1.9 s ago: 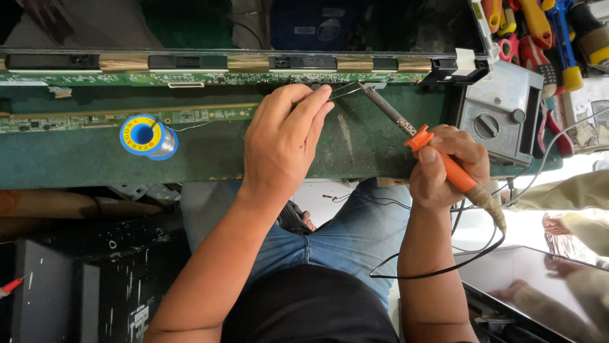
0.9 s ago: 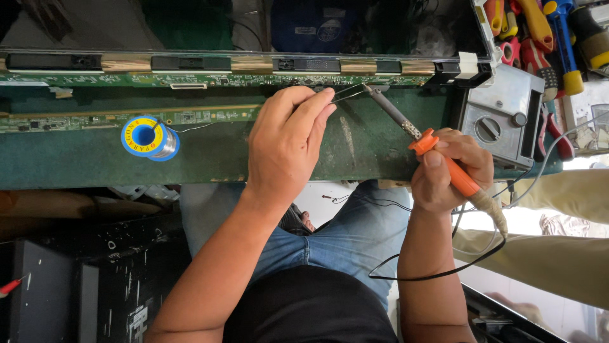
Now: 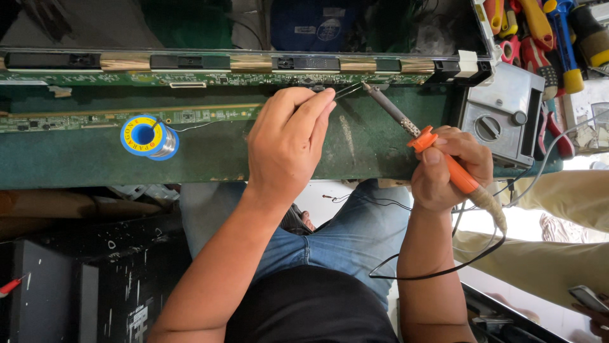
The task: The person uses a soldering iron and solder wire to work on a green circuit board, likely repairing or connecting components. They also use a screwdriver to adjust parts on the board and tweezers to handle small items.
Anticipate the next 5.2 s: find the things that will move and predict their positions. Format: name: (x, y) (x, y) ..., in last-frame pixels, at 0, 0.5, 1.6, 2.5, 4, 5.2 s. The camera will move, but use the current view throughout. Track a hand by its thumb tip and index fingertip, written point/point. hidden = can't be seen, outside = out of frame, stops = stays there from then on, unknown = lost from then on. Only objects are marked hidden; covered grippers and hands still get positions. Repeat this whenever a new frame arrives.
black tweezers: (338, 94) (340, 98) (285, 137) (342, 96) (346, 91) (346, 91)
left hand: (328, 97)/(331, 91) (328, 106)/(333, 101) (276, 148)/(280, 149) (332, 108)/(334, 98) (329, 98)/(341, 91) (333, 96)/(339, 92)

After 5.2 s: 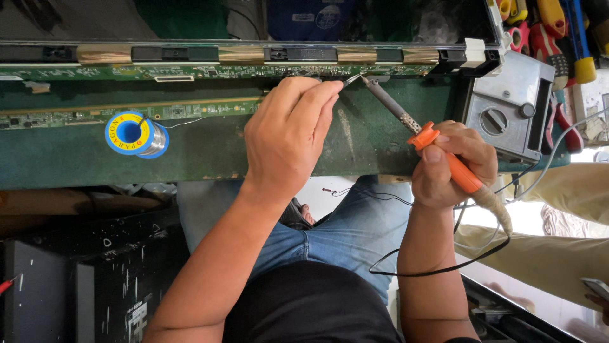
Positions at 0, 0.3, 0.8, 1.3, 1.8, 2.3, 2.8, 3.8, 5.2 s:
black tweezers: (344, 84) (342, 85) (342, 86) (341, 85) (341, 85) (341, 85) (341, 85) (344, 84) (329, 140)
left hand: (330, 89)/(336, 86) (308, 89)/(334, 92) (309, 86)/(337, 90) (313, 99)/(339, 89) (307, 97)/(338, 86) (308, 97)/(337, 85) (309, 97)/(338, 86) (312, 98)/(340, 87) (336, 130)/(329, 83)

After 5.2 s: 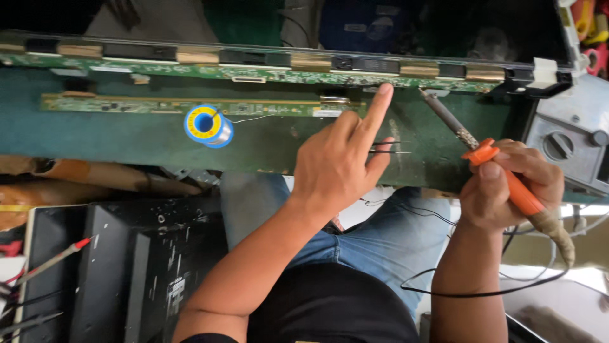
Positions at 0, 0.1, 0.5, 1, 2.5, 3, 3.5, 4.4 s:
orange-handled soldering iron: (483, 154) (482, 155) (486, 155) (494, 151) (491, 146) stops

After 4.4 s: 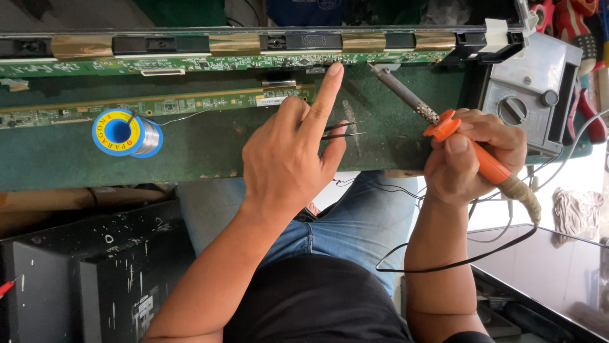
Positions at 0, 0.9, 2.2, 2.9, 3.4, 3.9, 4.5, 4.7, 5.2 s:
orange-handled soldering iron: (445, 127) (442, 127) (460, 137) outside outside outside stops
black tweezers: (331, 131) (327, 124) hidden hidden hidden hidden hidden (307, 110) (307, 110)
long screwdriver with black and yellow handle: hidden hidden hidden hidden hidden hidden hidden outside (540, 231)
left hand: (330, 124)/(335, 75) (328, 130)/(327, 115) (349, 119)/(342, 64) (355, 122)/(338, 66) (349, 118)/(334, 72) (336, 125)/(314, 76) (341, 127)/(332, 73) (343, 126)/(336, 73) (454, 176)/(451, 126)
right hand: (458, 137)/(468, 136) (454, 135)/(463, 136) (459, 147)/(469, 143) outside outside unknown

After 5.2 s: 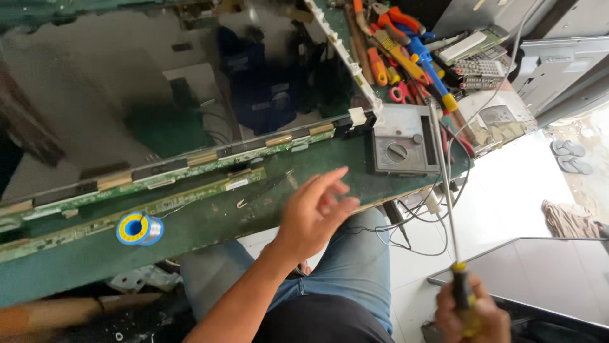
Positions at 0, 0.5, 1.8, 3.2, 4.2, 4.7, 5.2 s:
long screwdriver with black and yellow handle: (452, 229) (379, 233) (389, 233) (369, 254) (244, 288) (231, 298) (214, 300)
left hand: (347, 201)/(345, 172) (345, 161)/(349, 150) (354, 155)/(342, 161) (306, 179)/(311, 163) (187, 204)/(188, 180) (186, 199)/(189, 183) (170, 206)/(174, 181)
right hand: (478, 302)/(459, 291) (411, 302)/(410, 284) (437, 302)/(423, 267) (391, 283)/(379, 285) (256, 307)/(252, 311) (233, 318)/(239, 328) (219, 304)/(208, 328)

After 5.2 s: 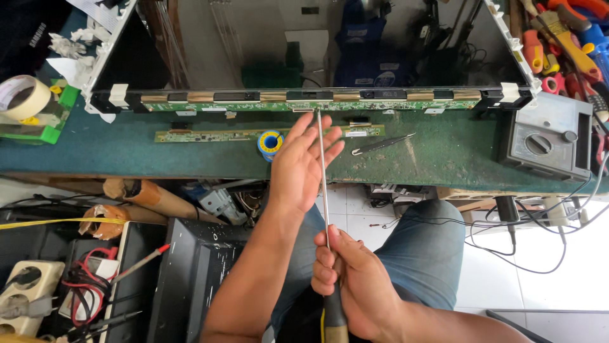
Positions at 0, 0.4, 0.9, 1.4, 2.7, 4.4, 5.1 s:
long screwdriver with black and yellow handle: (326, 224) (328, 223) (281, 233) (191, 228) (136, 238) outside hidden
left hand: (312, 132)/(311, 115) (308, 126)/(310, 113) (259, 149)/(261, 127) (164, 141)/(155, 122) (150, 133)/(160, 138) (276, 156)/(289, 158) (353, 156)/(355, 153)
right hand: (333, 227)/(319, 243) (334, 224)/(322, 243) (287, 236)/(270, 247) (189, 243)/(177, 246) (122, 241)/(123, 245) outside outside

